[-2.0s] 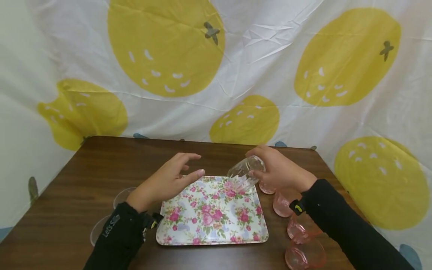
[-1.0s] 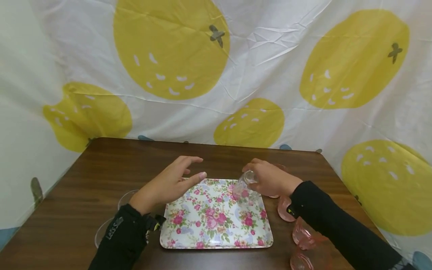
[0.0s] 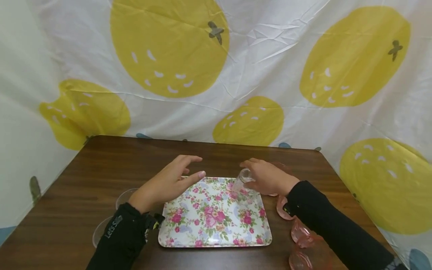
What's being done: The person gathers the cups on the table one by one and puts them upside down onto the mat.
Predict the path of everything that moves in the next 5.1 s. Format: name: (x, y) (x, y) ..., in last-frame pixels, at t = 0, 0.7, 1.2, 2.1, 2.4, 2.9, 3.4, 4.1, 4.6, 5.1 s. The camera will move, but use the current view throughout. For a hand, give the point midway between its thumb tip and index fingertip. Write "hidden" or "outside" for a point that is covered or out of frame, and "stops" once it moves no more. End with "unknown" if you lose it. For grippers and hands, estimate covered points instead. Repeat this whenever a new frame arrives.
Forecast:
pink plastic cup: (274, 193) (274, 193) (275, 178) (275, 178) (278, 169) (279, 161) (264, 165) (244, 174) (235, 174) (237, 172)
right hand: (236, 173) (259, 153) (262, 167) (262, 172) (268, 161) (271, 152) (263, 153) (246, 161) (237, 161) (237, 161)

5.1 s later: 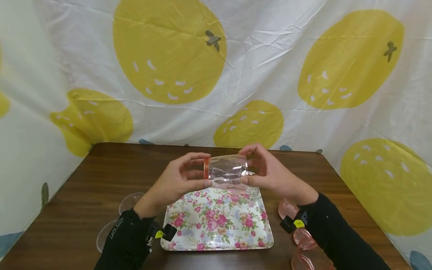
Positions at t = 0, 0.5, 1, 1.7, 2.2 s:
pink plastic cup: (225, 170) (225, 171) (212, 171) (219, 183) (220, 186)
left hand: (208, 167) (207, 167) (201, 166) (216, 171) (218, 174)
right hand: (236, 164) (240, 165) (271, 156) (292, 156) (290, 156)

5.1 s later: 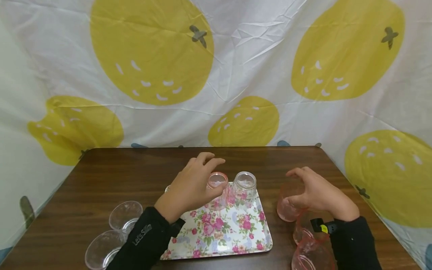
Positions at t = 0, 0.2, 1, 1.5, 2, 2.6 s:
pink plastic cup: (292, 201) (292, 201) (291, 200) (290, 197) (287, 188) (274, 175)
left hand: (221, 171) (219, 172) (213, 177) (212, 177) (210, 175) (212, 173)
right hand: (277, 183) (276, 188) (275, 190) (278, 186) (279, 181) (278, 170)

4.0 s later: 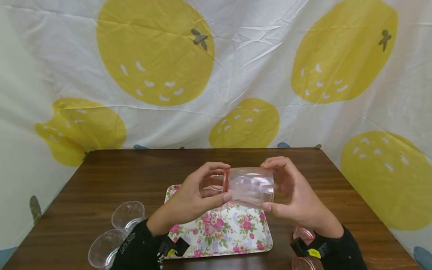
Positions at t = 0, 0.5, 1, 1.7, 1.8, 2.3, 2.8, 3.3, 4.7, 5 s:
pink plastic cup: (249, 186) (240, 182) (218, 166) (186, 168) (185, 171) (189, 186) (190, 191) stops
left hand: (227, 179) (219, 175) (203, 164) (183, 163) (183, 165) (186, 175) (189, 179) (193, 180) (196, 176) (190, 165)
right hand: (257, 181) (259, 174) (269, 163) (278, 157) (280, 157) (285, 155) (287, 155) (287, 154) (285, 159) (289, 165)

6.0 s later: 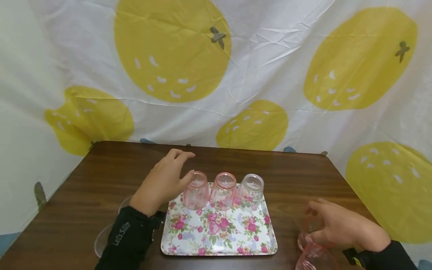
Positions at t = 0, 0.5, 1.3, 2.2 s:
pink plastic cup: (313, 233) (312, 232) (300, 201) (270, 192)
left hand: (193, 161) (193, 163) (202, 166) (241, 185)
right hand: (294, 220) (296, 223) (291, 193) (274, 187)

